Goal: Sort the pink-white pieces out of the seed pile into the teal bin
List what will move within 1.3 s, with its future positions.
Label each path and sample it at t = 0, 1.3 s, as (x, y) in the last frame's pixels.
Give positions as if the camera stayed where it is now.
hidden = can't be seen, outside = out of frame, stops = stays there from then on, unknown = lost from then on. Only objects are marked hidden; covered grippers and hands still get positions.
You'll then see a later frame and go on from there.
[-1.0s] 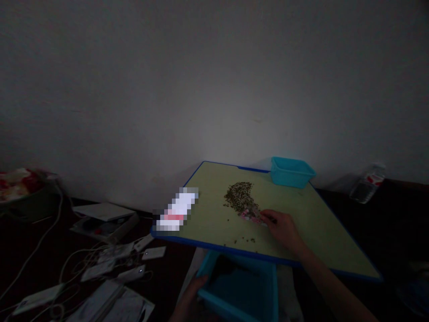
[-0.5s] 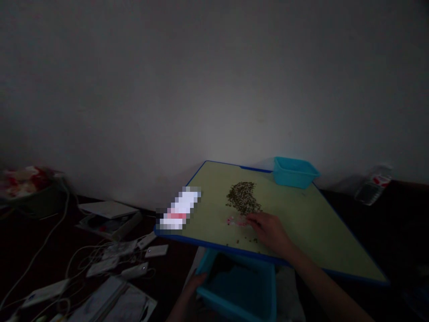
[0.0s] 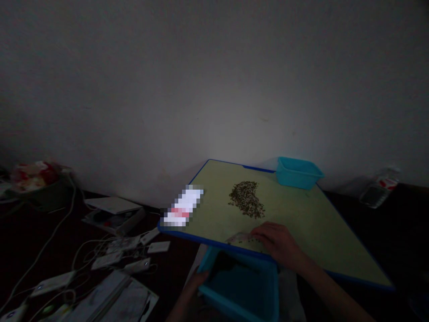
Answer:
clear plastic scraper with pink-white pattern: (240, 238) (252, 239)

